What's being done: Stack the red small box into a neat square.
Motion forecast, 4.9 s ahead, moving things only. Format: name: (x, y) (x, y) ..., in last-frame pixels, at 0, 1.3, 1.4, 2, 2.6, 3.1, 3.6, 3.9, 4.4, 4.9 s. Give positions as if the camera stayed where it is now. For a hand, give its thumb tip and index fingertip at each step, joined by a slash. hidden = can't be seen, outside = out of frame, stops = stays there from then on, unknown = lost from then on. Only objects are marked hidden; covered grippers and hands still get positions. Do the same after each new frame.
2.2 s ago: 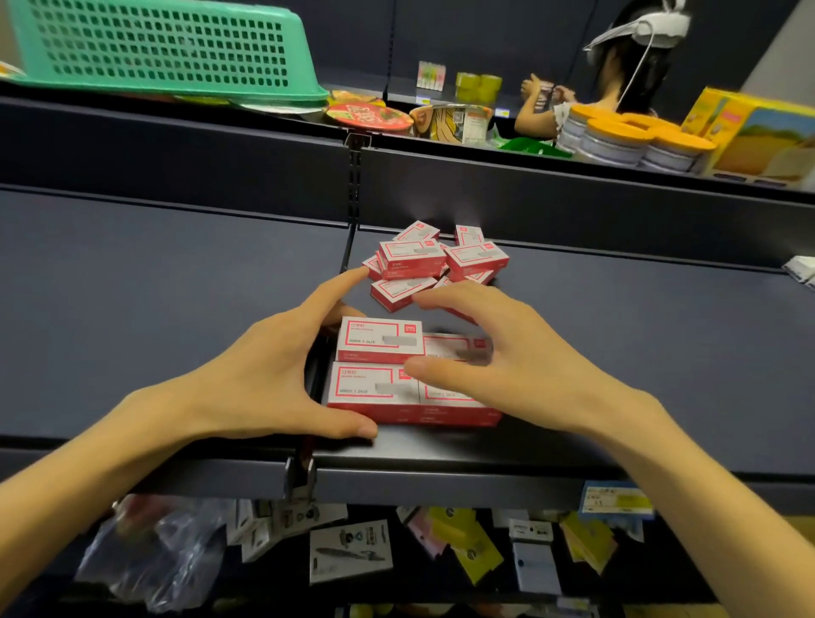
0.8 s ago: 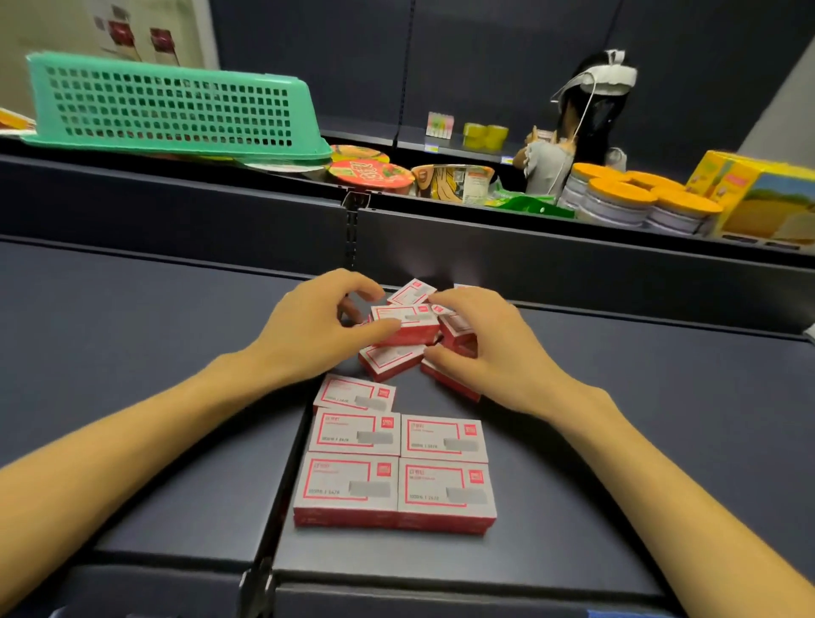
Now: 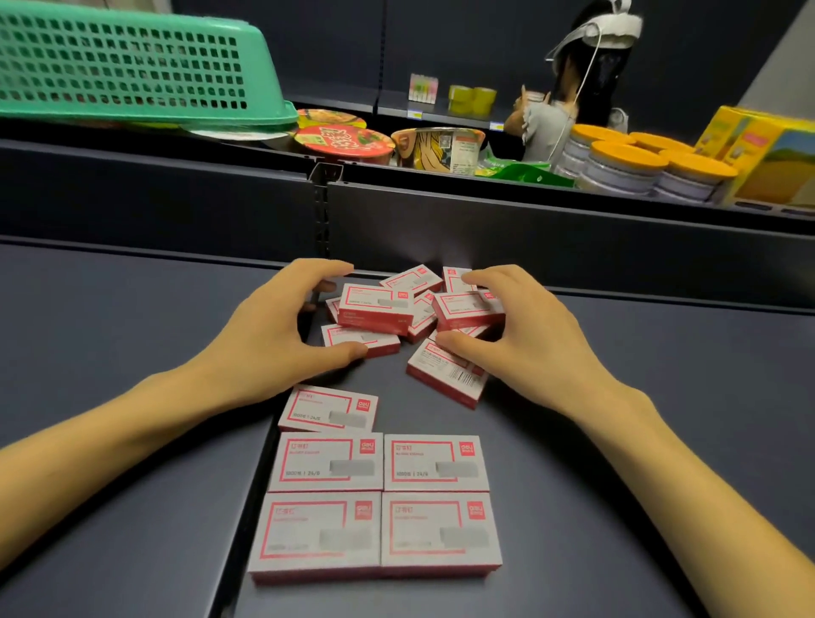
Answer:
red and white staple box: (329, 410) (343, 416) (343, 418) (342, 418) (344, 421) (338, 420) stops
red and white staple box: (447, 370) (423, 354) (424, 380) (424, 410) (427, 418) (437, 398) (429, 411) (434, 409) (423, 419) (427, 418)
left hand: (366, 348)/(356, 267) (369, 400)/(380, 384) (370, 400)/(382, 382) (376, 393)/(387, 389) (377, 392)/(392, 395) (366, 377)/(383, 376) (365, 382)/(380, 379) (364, 390)/(378, 385) (367, 402)/(376, 402) (368, 362)/(378, 358)
right hand: (436, 332)/(461, 274) (437, 366)/(419, 301) (437, 379)/(417, 334) (413, 381)/(393, 374) (407, 398)/(389, 381) (422, 367)/(400, 344) (402, 376)/(426, 361) (410, 377)/(433, 377) (408, 404)/(401, 402) (429, 334)/(421, 328)

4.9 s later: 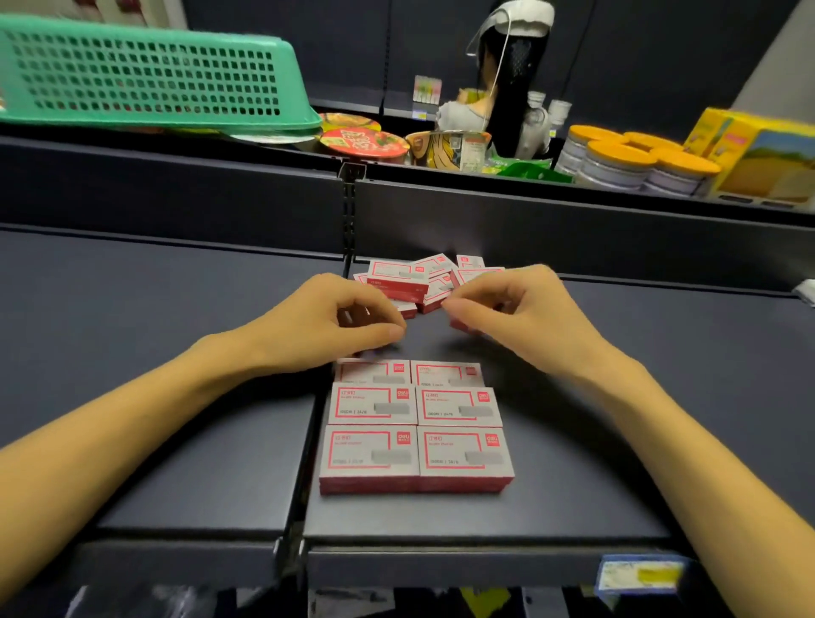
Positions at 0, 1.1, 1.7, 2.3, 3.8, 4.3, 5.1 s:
red and white staple box: hidden (378, 325) (377, 340) stops
red and white staple box: (479, 274) (451, 331) (445, 343) stops
left hand: (398, 330)/(406, 327) (381, 332)/(381, 307) (369, 337)/(378, 320) (371, 416)/(384, 331) (392, 470)/(389, 380) (402, 292)/(399, 258) (389, 284)/(387, 256)
right hand: (450, 305)/(442, 301) (432, 343)/(430, 303) (467, 343)/(443, 323) (472, 354)/(464, 322) (429, 485)/(456, 372) (452, 301)/(472, 260) (466, 293)/(470, 254)

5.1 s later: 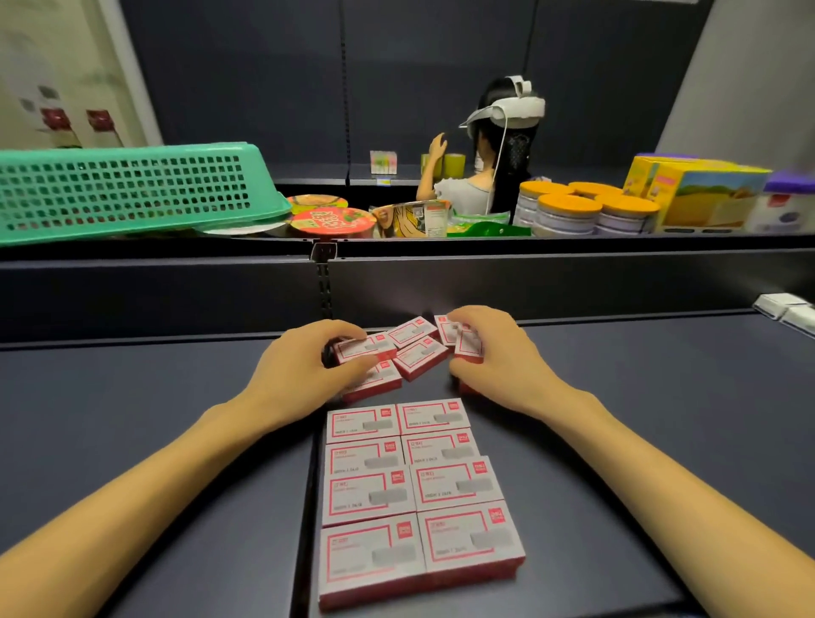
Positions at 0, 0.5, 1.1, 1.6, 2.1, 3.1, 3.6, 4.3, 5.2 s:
red and white staple box: (374, 378) (371, 378) (365, 378) (367, 386) (362, 391) (365, 395) stops
red and white staple box: (420, 357) (415, 364) (420, 372) (424, 383) (422, 388) stops
red and white staple box: (410, 331) (410, 331) (416, 348) (419, 359) (418, 364) stops
red and white staple box: (364, 348) (364, 349) (349, 342) (352, 354) (349, 362) (349, 365) (350, 364) (356, 364) (365, 387)
red and white staple box: (467, 342) hidden hidden hidden hidden hidden (473, 340) (459, 328) (428, 382)
left hand: (371, 357)/(366, 329) (370, 374)/(368, 331) (349, 353)/(342, 330) (364, 371)/(367, 336) (360, 381)/(372, 350) (362, 390)/(374, 357) (359, 372)/(367, 350) (368, 374)/(377, 349) (376, 378)/(380, 367)
right hand: (448, 355)/(446, 315) (423, 350)/(420, 333) (419, 363)/(419, 342) (419, 366)/(419, 343) (413, 369)/(412, 346) (410, 365)/(408, 348) (446, 348)/(483, 308) (433, 337)/(459, 306) (422, 374)/(419, 368)

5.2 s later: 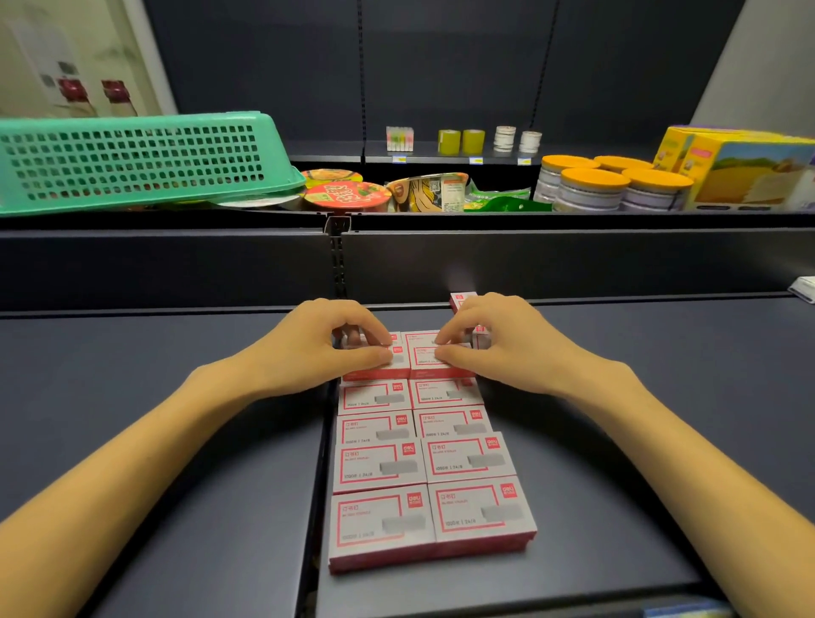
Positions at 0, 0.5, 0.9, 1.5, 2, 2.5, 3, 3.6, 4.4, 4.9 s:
red and white staple box: (377, 361) (378, 410) (381, 421) stops
red and white staple box: (441, 358) (455, 407) (461, 415) stops
red and white staple box: (481, 339) (484, 341) (486, 342) (489, 344) (450, 340) (421, 368) (395, 383) (383, 386) stops
red and white staple box: (462, 301) (462, 301) (462, 301) (462, 301) (462, 301) (462, 301) (469, 308) (478, 310) (457, 360) (459, 376)
left hand: (388, 352)/(392, 342) (401, 395)/(407, 385) (410, 406)/(416, 402) (382, 342)/(387, 335) (385, 338)/(388, 332) (431, 378)/(426, 351) (391, 385)/(406, 363) (374, 393)/(391, 365) (375, 394)/(390, 371) (373, 391)/(388, 372)
right hand: (435, 349)/(432, 343) (425, 381)/(423, 384) (427, 388)/(423, 389) (482, 365)/(482, 308) (433, 358)/(446, 325) (443, 335)/(440, 329) (458, 315)/(473, 292) (479, 324)/(487, 283) (426, 354)/(434, 331) (439, 346)/(469, 362)

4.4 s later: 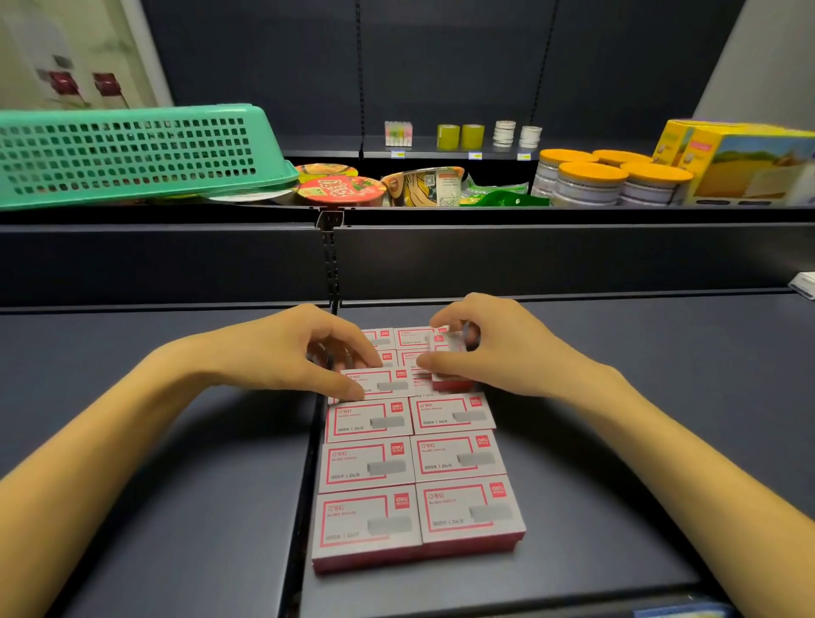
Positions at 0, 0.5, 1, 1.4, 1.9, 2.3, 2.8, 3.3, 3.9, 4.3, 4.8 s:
red and white staple box: (367, 463) (367, 463) (367, 463) (367, 463) (367, 463) (367, 463) (367, 463) (367, 463) (367, 463) (367, 463) (386, 470)
red and white staple box: (378, 338) (378, 338) (378, 338) (378, 338) (366, 339) (357, 321) (366, 349) (367, 353) (369, 353) (363, 359) (362, 361)
red and white staple box: (415, 336) (415, 336) (415, 336) (415, 336) (422, 336) (431, 323) (432, 350) stops
red and white staple box: (448, 357) (450, 373) (442, 378) stops
left hand: (365, 391)/(381, 368) (362, 388)/(378, 368) (354, 385)/(374, 369) (361, 334)/(370, 326) (361, 336)/(360, 336) (354, 314)/(352, 299) (357, 341)/(362, 335) (373, 355)/(392, 345) (371, 350)/(365, 324) (370, 435)/(370, 404) (376, 423)/(347, 422)
right hand: (418, 351)/(427, 327) (431, 342)/(462, 358) (424, 363)/(420, 361) (434, 320)/(432, 313) (426, 334)/(428, 326) (444, 309)/(442, 297) (442, 334)/(433, 338) (429, 343)/(420, 343) (473, 347)/(478, 335) (484, 451)/(482, 439) (457, 444)/(453, 411)

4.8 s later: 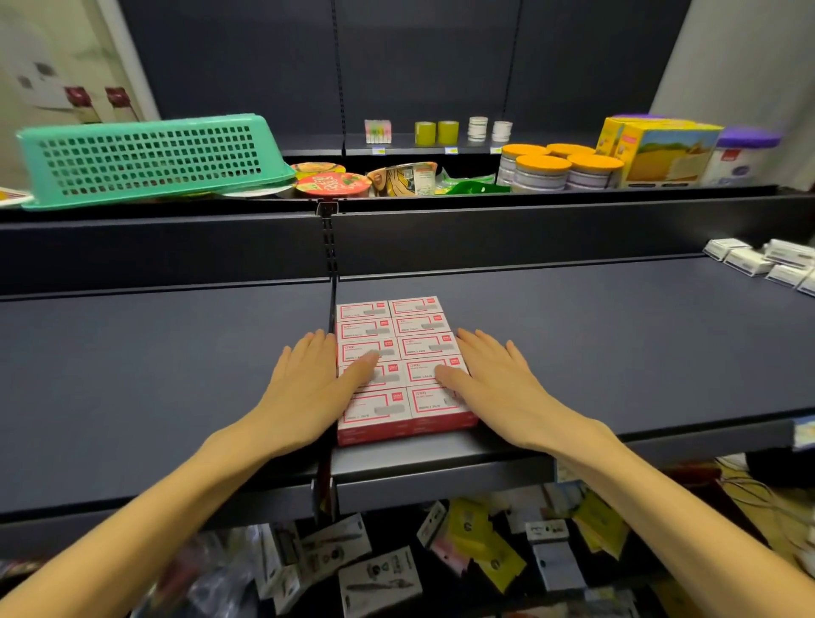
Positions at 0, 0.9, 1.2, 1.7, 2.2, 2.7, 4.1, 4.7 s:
red and white staple box: (374, 408) (373, 399) (371, 393) (373, 392) (369, 383) (370, 366) (366, 357) (366, 358)
red and white staple box: (439, 399) (441, 391) (438, 385) (440, 386) (435, 376) (432, 361) (426, 350) (426, 352)
red and white staple box: (385, 375) (369, 369) (370, 363) (370, 361) (366, 352) (369, 341) stops
red and white staple box: (429, 370) (432, 362) (430, 357) (431, 357) (427, 349) (426, 336) (422, 328) (420, 330)
red and white staple box: (363, 310) (363, 306) (364, 301) (364, 298) (364, 292) (364, 286) stops
red and white staple box: (415, 306) (414, 302) (413, 298) (413, 295) (412, 290) (412, 284) stops
red and white staple box: (368, 350) (367, 344) (368, 339) (367, 337) (366, 329) (368, 320) stops
red and white staple box: (428, 345) (427, 338) (425, 334) (425, 333) (422, 326) (421, 316) (420, 310) (413, 313)
red and white staple box: (365, 329) (366, 324) (366, 318) (365, 316) (364, 310) (365, 302) stops
red and white staple box: (422, 324) (420, 318) (420, 314) (419, 312) (417, 307) (416, 299) (417, 295) (408, 297)
left hand: (376, 349)/(353, 361) (386, 428)/(357, 332) (388, 423)/(345, 328) (390, 418)/(357, 333) (388, 407)/(361, 324) (389, 386)/(364, 315) (347, 279)/(355, 305) (365, 275)/(352, 294)
right hand: (435, 363)/(432, 347) (428, 417)/(434, 335) (422, 412)/(440, 329) (421, 412)/(434, 329) (418, 400)/(429, 324) (415, 383)/(428, 313) (456, 283)/(456, 271) (424, 287)/(422, 292)

